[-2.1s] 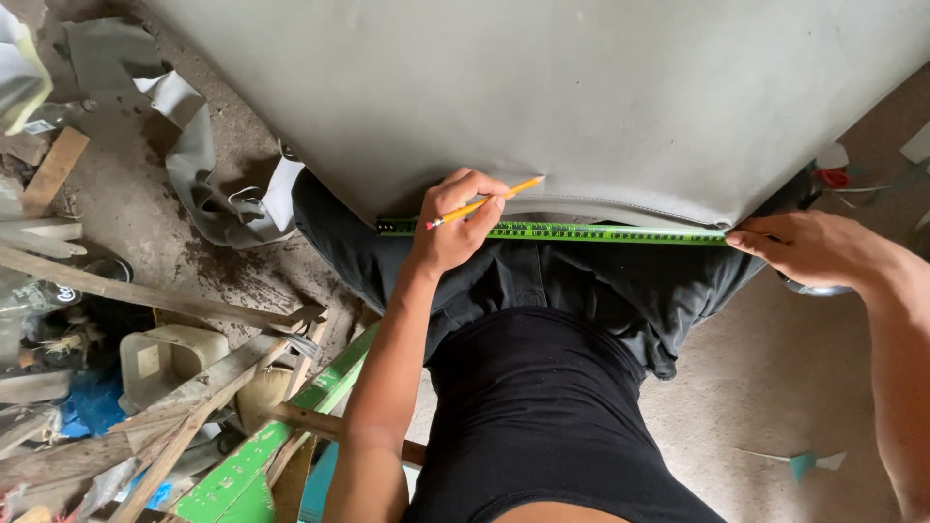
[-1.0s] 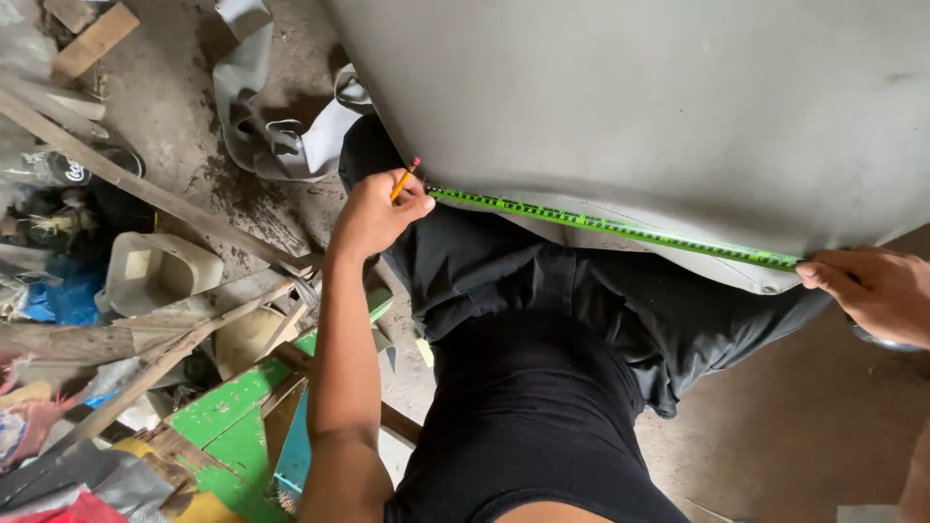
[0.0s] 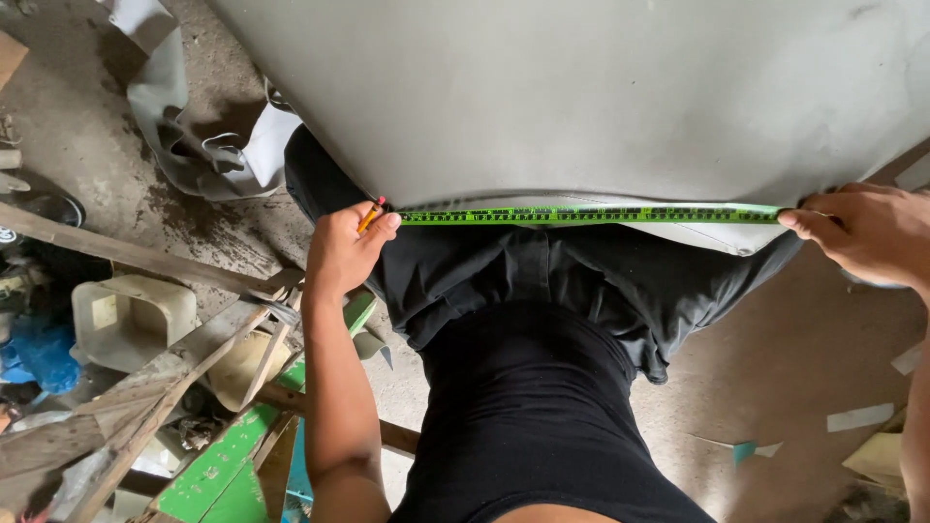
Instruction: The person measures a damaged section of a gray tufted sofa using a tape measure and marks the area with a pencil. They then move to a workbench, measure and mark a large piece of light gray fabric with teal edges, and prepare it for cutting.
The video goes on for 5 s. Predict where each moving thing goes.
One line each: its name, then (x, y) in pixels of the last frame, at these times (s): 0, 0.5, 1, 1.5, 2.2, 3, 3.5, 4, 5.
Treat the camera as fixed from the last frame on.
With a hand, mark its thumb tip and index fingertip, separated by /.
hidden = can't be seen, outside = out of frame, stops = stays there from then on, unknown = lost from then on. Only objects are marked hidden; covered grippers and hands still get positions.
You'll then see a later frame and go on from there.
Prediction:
yellow pencil: (368, 219) (365, 220) (380, 226) (533, 215) (529, 205) (528, 203) (526, 204) (412, 233) (351, 219)
green tape measure with black case: (590, 215) (589, 214) (618, 246) (704, 290) (715, 270) (719, 265) (717, 266) (625, 281) (570, 237)
left hand: (395, 214)/(384, 237) (396, 211)/(389, 229) (424, 219)/(400, 241) (561, 210)/(557, 199) (564, 198)/(558, 193) (565, 196)/(554, 193) (563, 199)/(553, 195) (455, 247)/(450, 230) (389, 221)/(383, 218)
right hand: (788, 211)/(807, 244) (787, 209)/(802, 242) (810, 281)/(833, 295) (844, 344)/(852, 343) (849, 338)/(887, 379) (855, 324)/(878, 364) (847, 322)/(885, 365) (755, 306)/(746, 305) (739, 261)/(807, 293)

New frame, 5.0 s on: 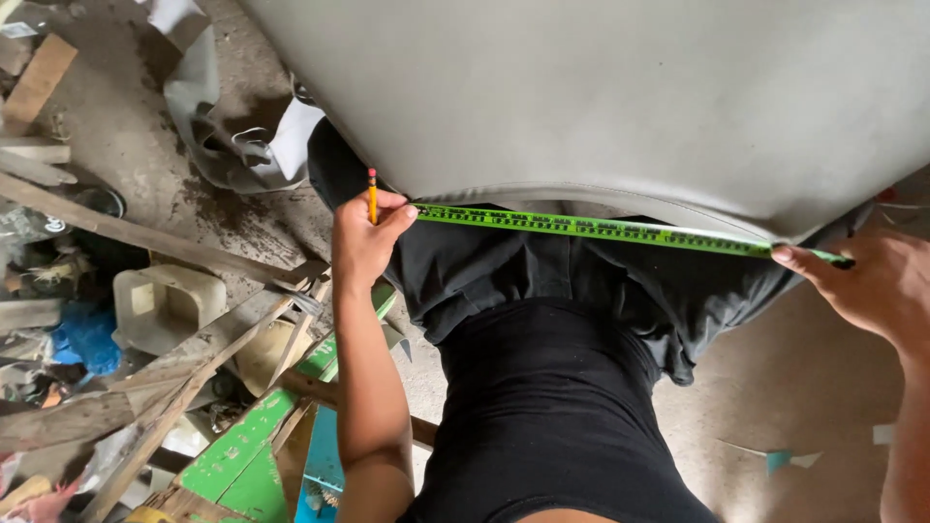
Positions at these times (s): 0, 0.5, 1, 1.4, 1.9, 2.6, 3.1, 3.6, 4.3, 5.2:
yellow pencil: (373, 208) (374, 206) (373, 204) (372, 205) (370, 206) (369, 207) (529, 201) (542, 195) (536, 187) (533, 187)
green tape measure with black case: (596, 228) (599, 216) (602, 201) (601, 200) (601, 200) (607, 222) (709, 287) (712, 279) (738, 262) (738, 259)
left hand: (411, 210)/(406, 207) (413, 209)/(408, 210) (412, 206)/(408, 208) (413, 207)/(407, 208) (411, 210)/(407, 211) (414, 213)/(410, 211) (562, 203)/(557, 205) (577, 193)/(573, 200) (572, 185)/(568, 186) (572, 185)/(566, 184)
right hand: (779, 255)/(856, 291) (791, 225)/(876, 263) (802, 199)/(861, 203) (806, 196)/(857, 193) (799, 197)/(865, 231) (813, 232)/(880, 250) (882, 379)/(871, 350) (845, 362)/(867, 388) (884, 341)/outside (895, 338)/outside

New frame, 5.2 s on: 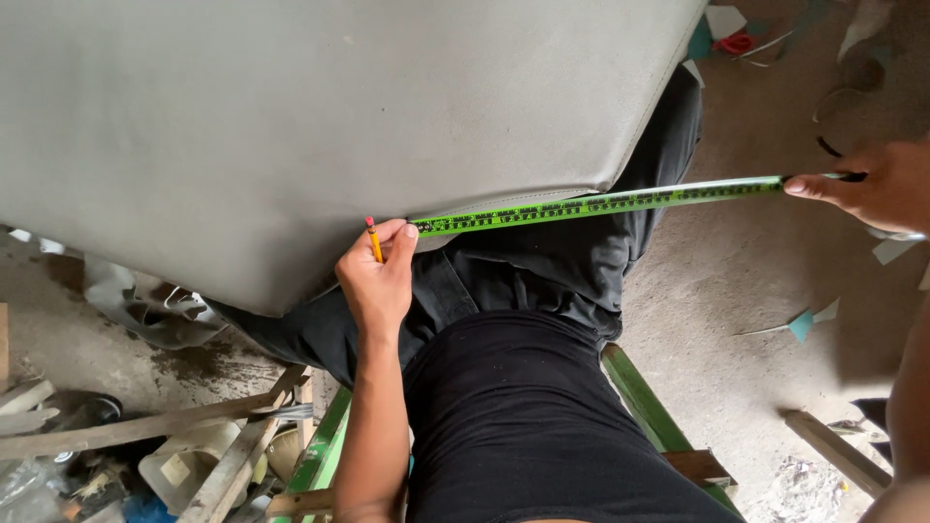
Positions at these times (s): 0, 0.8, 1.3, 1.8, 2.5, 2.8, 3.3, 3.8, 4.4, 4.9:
yellow pencil: (376, 248) (384, 252) (389, 264) (387, 262) (388, 261) (387, 260) stops
green tape measure with black case: (600, 205) (608, 200) (607, 200) (605, 199) (602, 201) (604, 200) (603, 200) (601, 203) (611, 197) (615, 191)
left hand: (408, 229)/(407, 227) (413, 233)/(412, 231) (415, 245)/(414, 245) (414, 243)/(413, 246) (416, 240)/(413, 239) stops
right hand: (793, 193)/(864, 207) (793, 181)/(848, 171) (794, 164)/(857, 171) (797, 164)/(862, 168) (800, 175)/(871, 181) (797, 176)/(873, 184) (799, 184)/(874, 193) (797, 187)/(875, 193) (813, 182)/(815, 169) (800, 157)/(800, 144)

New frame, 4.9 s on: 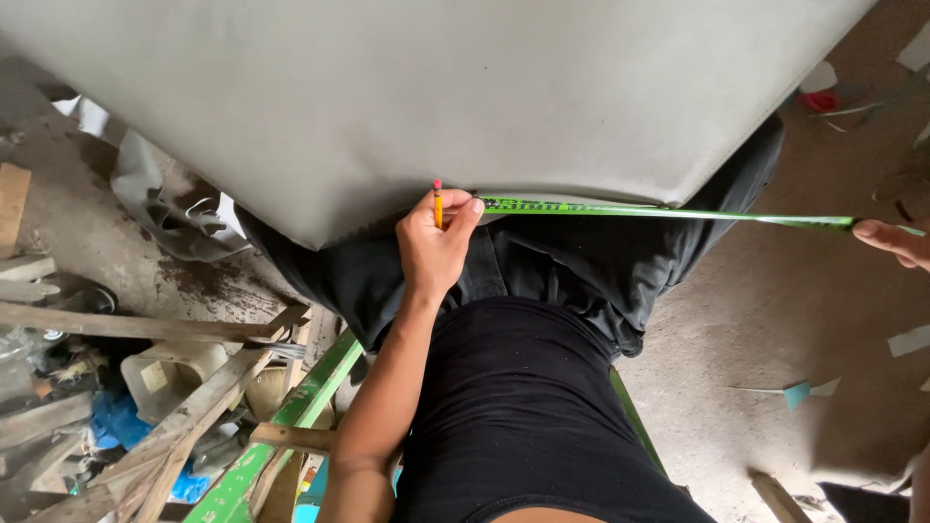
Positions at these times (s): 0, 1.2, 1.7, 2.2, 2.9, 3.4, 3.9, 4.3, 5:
yellow pencil: (437, 212) (233, 273) (407, 251) (413, 255) (226, 255) (222, 238) (296, 256) stops
green tape measure with black case: (666, 212) (782, 212) (811, 136) (808, 136) (438, 216) (484, 217) (507, 236) (502, 235) (496, 233)
left hand: (475, 204)/(473, 207) (230, 256)/(229, 222) (427, 221)/(431, 234) (427, 222)/(436, 234) (243, 235)/(281, 182) (248, 235)/(274, 217) (335, 272)/(334, 266) (327, 263)/(332, 263) (326, 252)/(328, 248)
right hand: (850, 227)/(851, 215) (750, 221)/(682, 269) (740, 193)/(679, 244) (739, 194)/(677, 245) (635, 277)/(679, 314) (701, 209)/(788, 221) (690, 211)/(725, 218) (686, 211)/(756, 221) (672, 226)/(720, 222)

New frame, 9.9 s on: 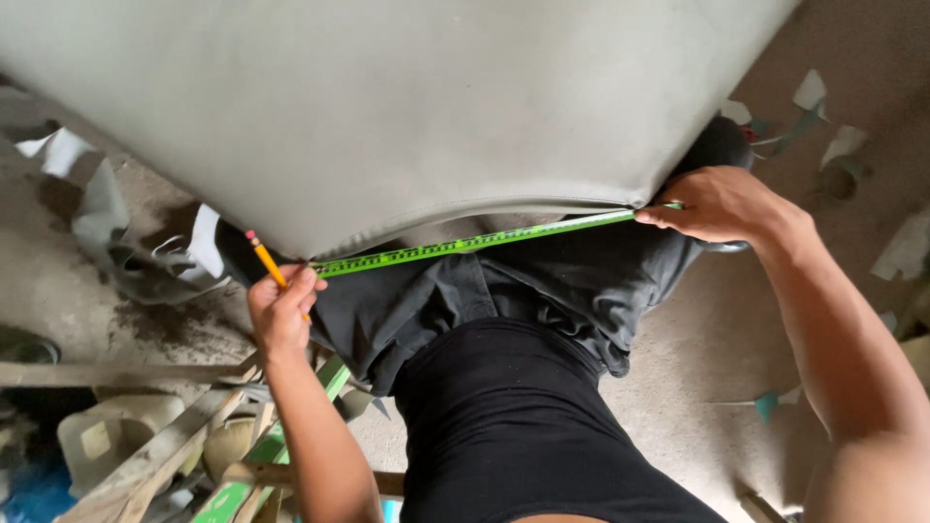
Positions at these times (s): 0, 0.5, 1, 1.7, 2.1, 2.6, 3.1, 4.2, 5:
yellow pencil: (278, 275) (280, 274) (277, 269) (278, 267) (281, 273) (280, 276) (171, 288) (408, 252) (407, 246)
left hand: (308, 270)/(311, 272) (310, 267)/(313, 270) (308, 263)/(312, 269) (308, 260)/(312, 270) (306, 266)/(311, 274) (299, 266)/(310, 275) (136, 290)/(230, 248) (425, 242)/(432, 245) (428, 233)/(433, 233)
right hand: (638, 216)/(659, 223) (637, 216)/(664, 236) (635, 217)/(659, 234) (628, 216)/(654, 232) (625, 214)/(694, 219) stops

